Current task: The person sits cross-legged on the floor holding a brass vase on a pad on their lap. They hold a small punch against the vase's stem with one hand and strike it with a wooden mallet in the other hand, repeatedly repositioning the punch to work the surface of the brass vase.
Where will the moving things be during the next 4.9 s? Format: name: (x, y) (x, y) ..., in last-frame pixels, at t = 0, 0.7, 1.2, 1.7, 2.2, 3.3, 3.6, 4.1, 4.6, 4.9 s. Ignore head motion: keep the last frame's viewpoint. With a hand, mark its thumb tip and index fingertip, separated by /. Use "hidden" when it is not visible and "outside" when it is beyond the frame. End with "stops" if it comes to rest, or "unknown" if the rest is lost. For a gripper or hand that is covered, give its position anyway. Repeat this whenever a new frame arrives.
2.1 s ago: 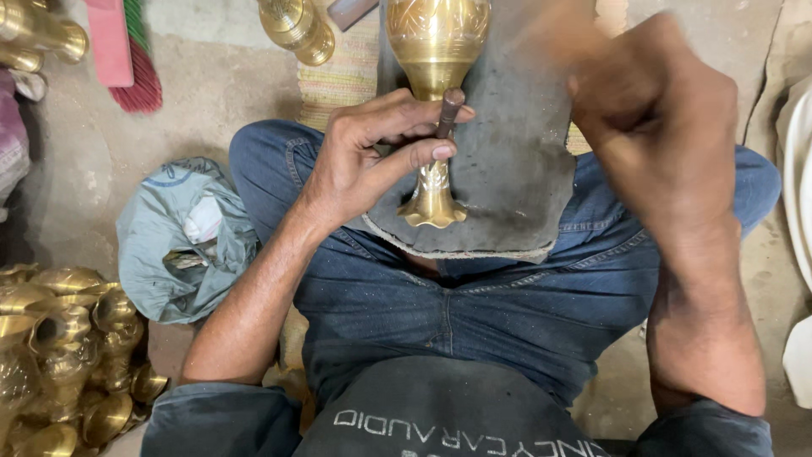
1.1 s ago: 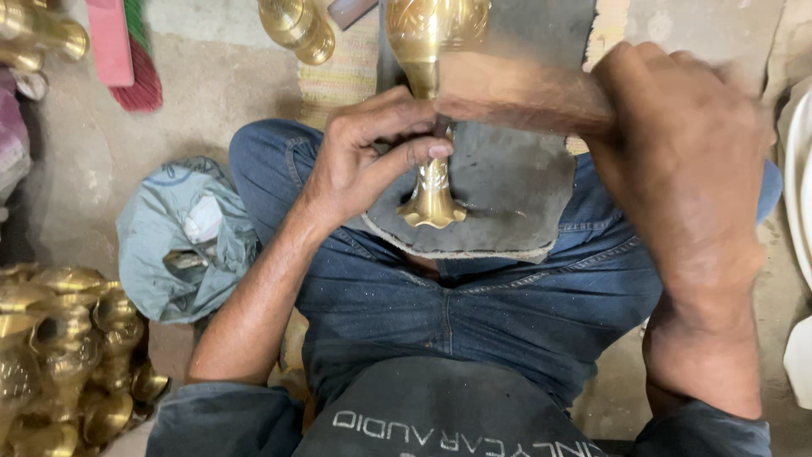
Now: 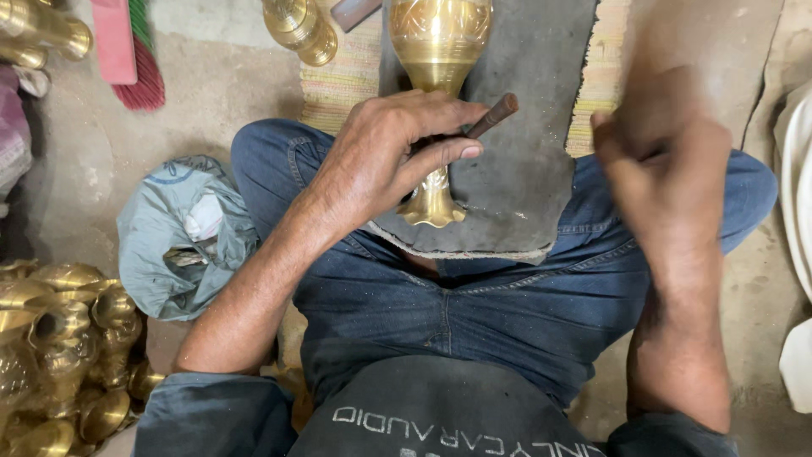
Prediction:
engraved brass vase: (439, 74) (443, 75) (445, 75) (450, 54) (437, 78) (444, 77) (445, 75) (448, 89) (438, 92) (432, 104)
small metal punch: (487, 121) (443, 129) (446, 133) (444, 143) (428, 128) (381, 121) (386, 122) (407, 121) hidden hidden
wooden mallet stick: (662, 89) (613, 103) (586, 109) (554, 100) (569, 87) (458, 227) (470, 206) (512, 29) (477, 42) (472, 52)
left hand: (477, 157)/(482, 116) (450, 158)/(457, 124) (447, 170)/(458, 137) (448, 162)/(453, 127) (437, 153)/(435, 130) (408, 141)/(390, 109) (415, 139)/(395, 105) (432, 146)/(407, 115) (420, 140)/(399, 116) (419, 143)/(395, 121)
right hand: (598, 141)/(630, 114) (591, 131)/(630, 121) (606, 130)/(624, 97) (627, 127)/(632, 97) (588, 119)/(615, 95) (468, 244)/(474, 208) (480, 225)/(496, 195) (571, 39)/outside (555, 43)/(572, 0) (546, 40)/(550, 6)

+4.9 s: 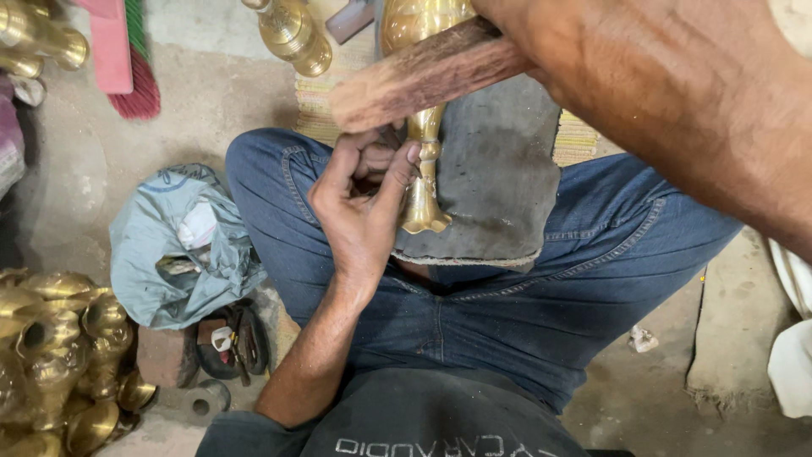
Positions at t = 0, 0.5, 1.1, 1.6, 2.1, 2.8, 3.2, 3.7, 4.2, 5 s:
engraved brass vase: (425, 114) (418, 123) (416, 58) (414, 62) (411, 34) (397, 89) (406, 88) stops
small metal punch: hidden hidden hidden hidden hidden (404, 151) (401, 157) (398, 166) (412, 168) (423, 174)
wooden mallet stick: (463, 63) (470, 71) (480, 82) (480, 94) (503, 90) (527, 99) (536, 150) (548, 147) (552, 132) (557, 179)
left hand: (413, 152)/(389, 130) (410, 156)/(389, 141) (411, 157)/(389, 142) (416, 163)/(393, 153) (416, 170)/(395, 154) (419, 174)/(400, 155) (425, 185)/(409, 153) (420, 183)/(401, 164) (424, 189)/(406, 164) (433, 190)/(425, 172)

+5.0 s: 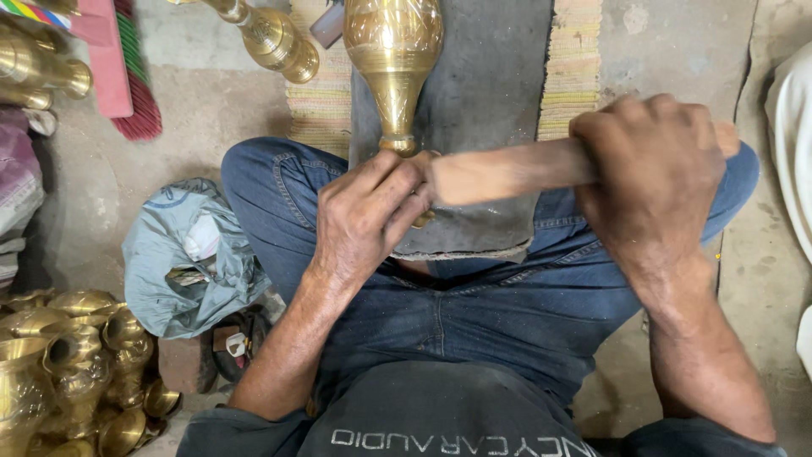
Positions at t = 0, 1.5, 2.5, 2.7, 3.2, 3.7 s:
engraved brass vase: (396, 84) (431, 80) stops
small metal punch: (420, 171) (456, 126) (477, 114) (482, 112) (488, 114) (480, 130)
wooden mallet stick: (558, 165) (517, 212) (641, 83) (626, 96) (655, 61) (641, 89)
left hand: (432, 187)/(422, 168) (461, 157)/(457, 118) (474, 150)/(470, 106) (478, 148)/(474, 105) (482, 151)/(479, 114) (472, 164)/(477, 122)
right hand: (582, 159)/(586, 129) (504, 236)/(518, 196) (599, 128)/(637, 103) (606, 140)/(628, 111) (603, 141)/(633, 127) (602, 138)/(648, 121)

